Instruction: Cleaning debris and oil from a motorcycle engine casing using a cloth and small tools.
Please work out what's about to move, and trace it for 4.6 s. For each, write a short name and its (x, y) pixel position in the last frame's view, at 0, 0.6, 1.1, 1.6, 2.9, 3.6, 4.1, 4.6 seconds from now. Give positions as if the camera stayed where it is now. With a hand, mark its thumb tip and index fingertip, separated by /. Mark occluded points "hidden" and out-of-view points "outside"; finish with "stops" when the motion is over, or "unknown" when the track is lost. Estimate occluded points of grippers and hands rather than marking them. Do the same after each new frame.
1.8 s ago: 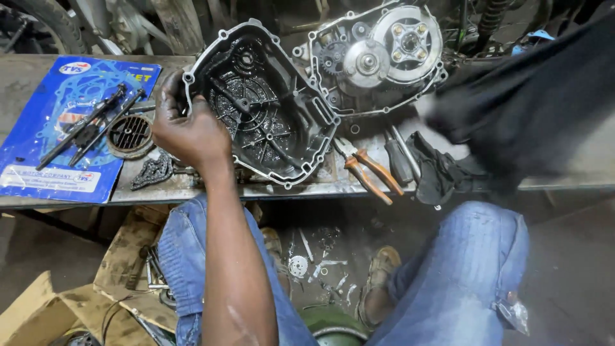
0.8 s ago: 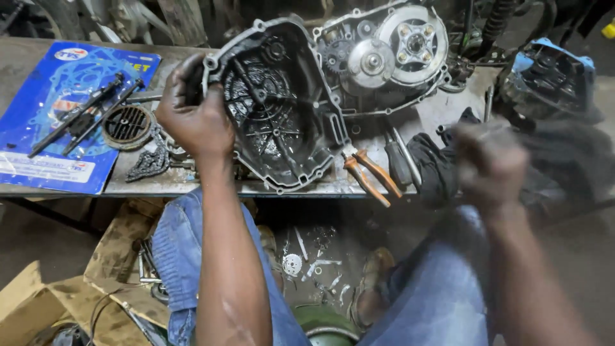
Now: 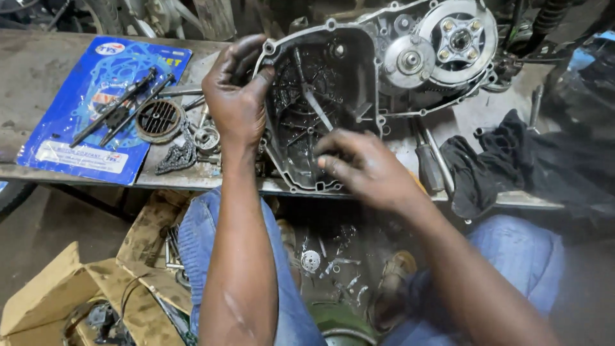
oily black engine casing cover: (317, 106) (317, 101) (319, 108) (338, 133) (319, 129) (311, 128) stops
left hand: (273, 68)/(260, 38) (272, 66)/(256, 37) (279, 76)/(263, 42) (298, 99)/(289, 70) (268, 53)/(289, 39) (291, 48)/(290, 45) (283, 54)/(293, 45) (275, 41)/(294, 40)
right hand: (320, 160)/(315, 154) (323, 149)/(319, 121) (358, 118)/(345, 106) (396, 93)/(427, 66) (381, 82)/(380, 74) (371, 87)/(374, 80) (376, 86)/(377, 87) (375, 81)/(376, 77)

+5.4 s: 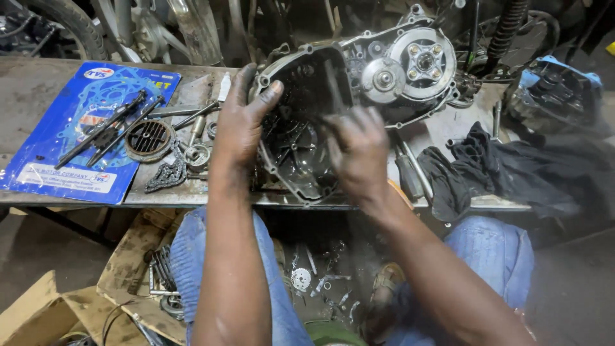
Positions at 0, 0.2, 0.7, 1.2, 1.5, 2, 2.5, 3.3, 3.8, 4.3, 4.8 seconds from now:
oily black engine casing cover: (301, 123) (296, 121) (295, 124) (303, 121) (294, 119) (292, 129) (279, 103) (274, 92) (245, 79) (171, 78) (192, 77)
thin metal scraper blade: (332, 88) (306, 92) (313, 84) (330, 188) (338, 241) (349, 226) hidden hidden hidden hidden hidden
left hand: (281, 84)/(252, 62) (278, 83)/(254, 63) (275, 83)/(251, 64) (269, 84)/(249, 67) (252, 84)/(230, 76) (252, 94)/(241, 73) (221, 83)/(208, 61) (215, 88)/(202, 64) (194, 98)/(184, 88) (131, 116)/(126, 109) (148, 112)/(147, 116)
right hand: (327, 128)/(326, 117) (314, 117)/(307, 113) (307, 115)/(307, 109) (362, 216)/(366, 214) (367, 269)/(343, 254) (349, 260)/(365, 259) (372, 232)/(383, 237) (454, 137)/(462, 120) (433, 153)/(444, 137) (274, 160)/(274, 162) (331, 163)/(323, 153)

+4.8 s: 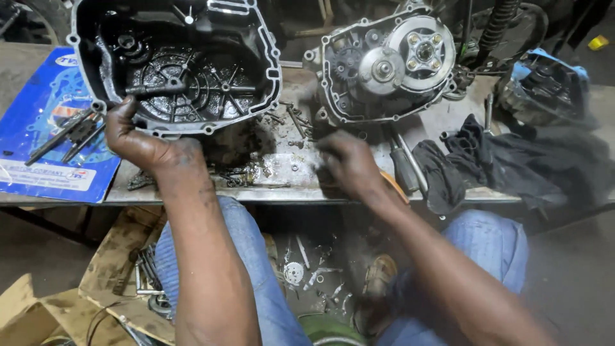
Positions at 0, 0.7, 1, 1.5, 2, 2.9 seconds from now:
oily black engine casing cover: (176, 65) (200, 64) (190, 71) (180, 71) (204, 67) (228, 68)
left hand: (127, 103)/(126, 108) (161, 93)/(150, 103) (157, 90)/(145, 102) (144, 95)/(136, 103) (163, 91)/(149, 99) (177, 91)/(162, 84)
right hand: (325, 157)/(316, 147) (289, 188)/(288, 183) (287, 188)/(282, 187) (278, 186)/(279, 182) (276, 164)/(274, 159) (360, 139)/(351, 128)

